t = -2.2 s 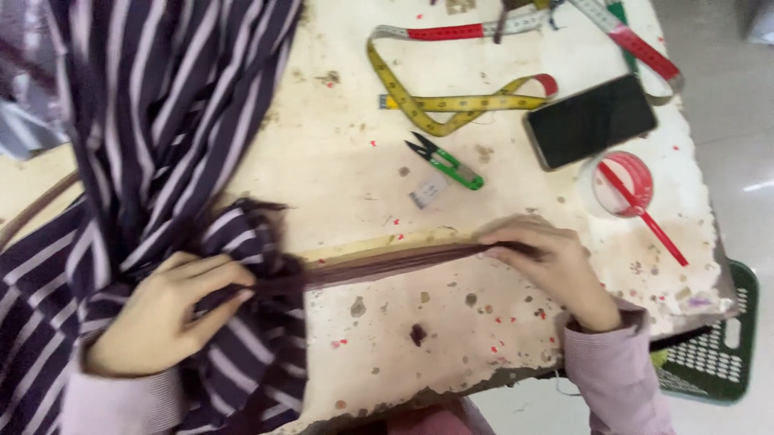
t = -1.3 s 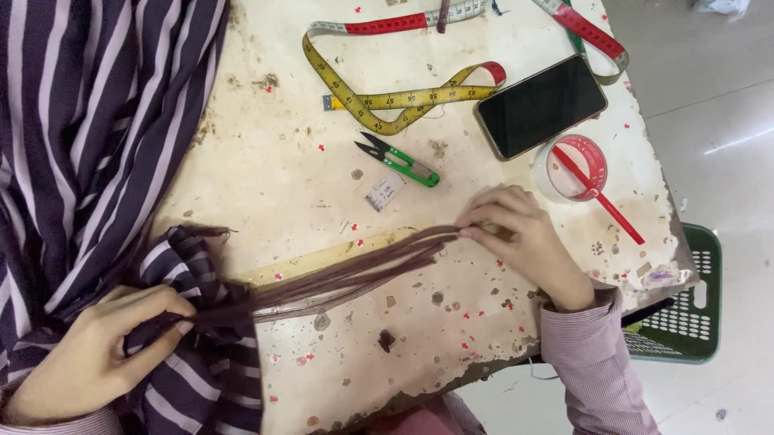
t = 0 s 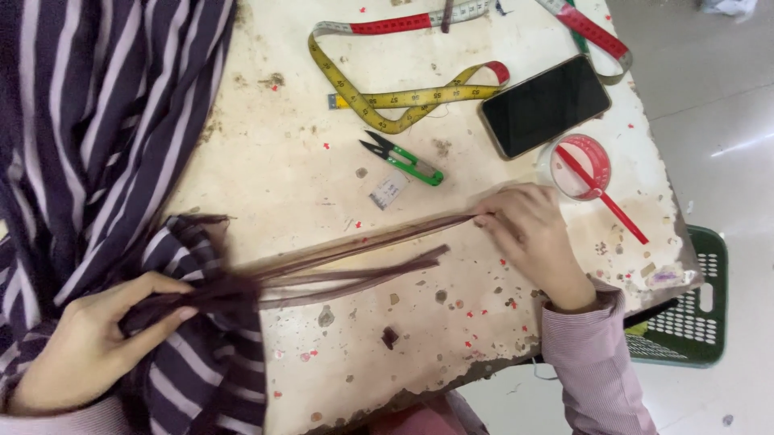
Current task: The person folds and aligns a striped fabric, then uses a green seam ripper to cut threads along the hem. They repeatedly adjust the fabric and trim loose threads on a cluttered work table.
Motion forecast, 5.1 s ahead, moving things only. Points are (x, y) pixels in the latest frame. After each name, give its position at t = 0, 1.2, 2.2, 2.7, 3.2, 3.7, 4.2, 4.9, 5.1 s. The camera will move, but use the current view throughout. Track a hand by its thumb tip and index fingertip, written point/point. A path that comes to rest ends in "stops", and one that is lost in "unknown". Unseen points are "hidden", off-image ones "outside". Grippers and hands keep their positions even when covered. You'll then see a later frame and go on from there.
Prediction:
purple striped garment: (167, 296) (150, 299) (166, 300) (172, 293) (174, 292) stops
bunch of brown fabric strips: (345, 266) (332, 265) (330, 271) (326, 266) (336, 260) (343, 254) stops
left hand: (187, 321)/(194, 298) (184, 304)/(189, 295) (193, 310)/(205, 302) (199, 309)/(206, 297) (198, 308)/(208, 300) (199, 309)/(208, 299) (200, 308)/(210, 295) (209, 307)/(212, 295) (209, 305)/(212, 293)
right hand: (479, 217)/(475, 211) (459, 236)/(441, 209) (395, 225)/(389, 237) (296, 280)/(280, 243) (438, 204)/(437, 222) (467, 186)/(464, 170) (434, 205)/(419, 185) (432, 199)/(427, 193) (433, 198)/(422, 190)

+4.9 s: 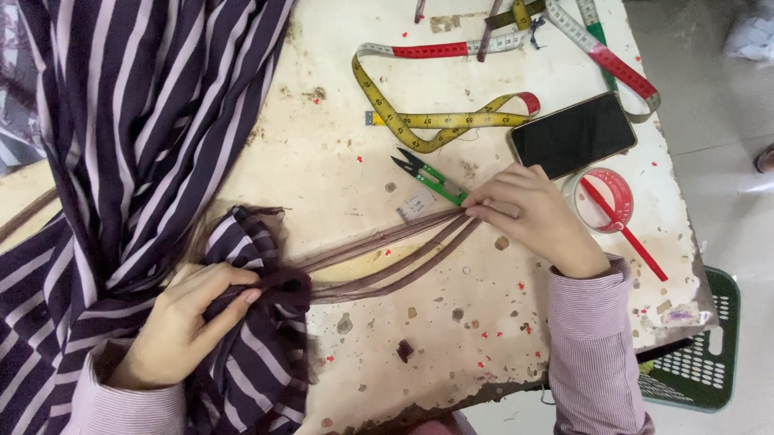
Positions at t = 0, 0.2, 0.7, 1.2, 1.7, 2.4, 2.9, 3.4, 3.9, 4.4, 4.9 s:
purple striped garment: (225, 278) (225, 277) (222, 282) (215, 290) (220, 286) (225, 285) (222, 278) (223, 276) (223, 274) (213, 281) (203, 281)
bunch of brown fabric strips: (382, 256) (381, 257) (376, 260) (367, 263) (372, 259) (372, 261) (380, 258) (383, 258) (376, 259) (365, 259) (358, 257)
left hand: (253, 299)/(255, 287) (253, 297)/(255, 285) (256, 299)/(259, 287) (250, 297)/(260, 278) (254, 303)/(255, 280) (277, 318)/(290, 296) (264, 314)/(273, 297) (256, 311)/(269, 290) (250, 312)/(265, 293) (255, 317)/(260, 290) (231, 306)/(248, 278)
right hand: (470, 214)/(464, 208) (471, 213)/(459, 205) (415, 252)/(404, 228) (330, 278)/(318, 276) (309, 321)/(312, 295) (321, 316)/(335, 310) (466, 256)/(470, 262) (483, 269)/(471, 254) (468, 269)/(452, 238) (441, 262)/(432, 244) (446, 248)/(443, 247)

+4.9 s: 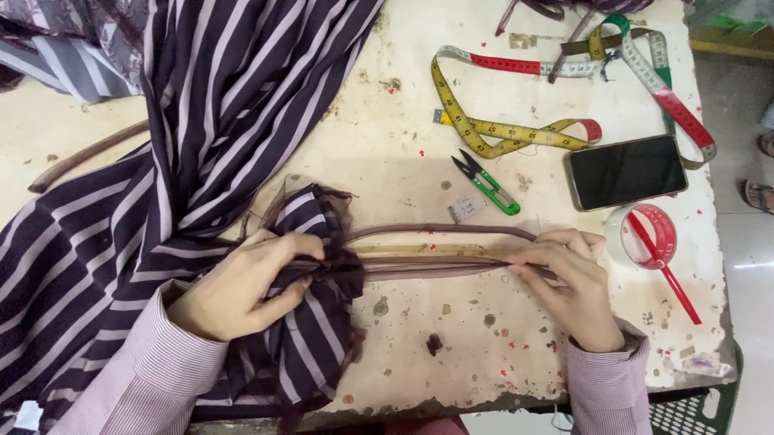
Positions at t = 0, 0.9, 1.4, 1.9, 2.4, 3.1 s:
left hand: (305, 280)/(326, 256) (314, 281)/(317, 277) (312, 284)/(318, 283) (311, 283)/(317, 279) (313, 282)/(316, 277) (314, 288)/(323, 272)
right hand: (511, 264)/(509, 262) (517, 273)/(512, 257) (562, 255)/(560, 237) (528, 268)/(530, 252) (528, 276)/(535, 231) (543, 253)/(541, 243)

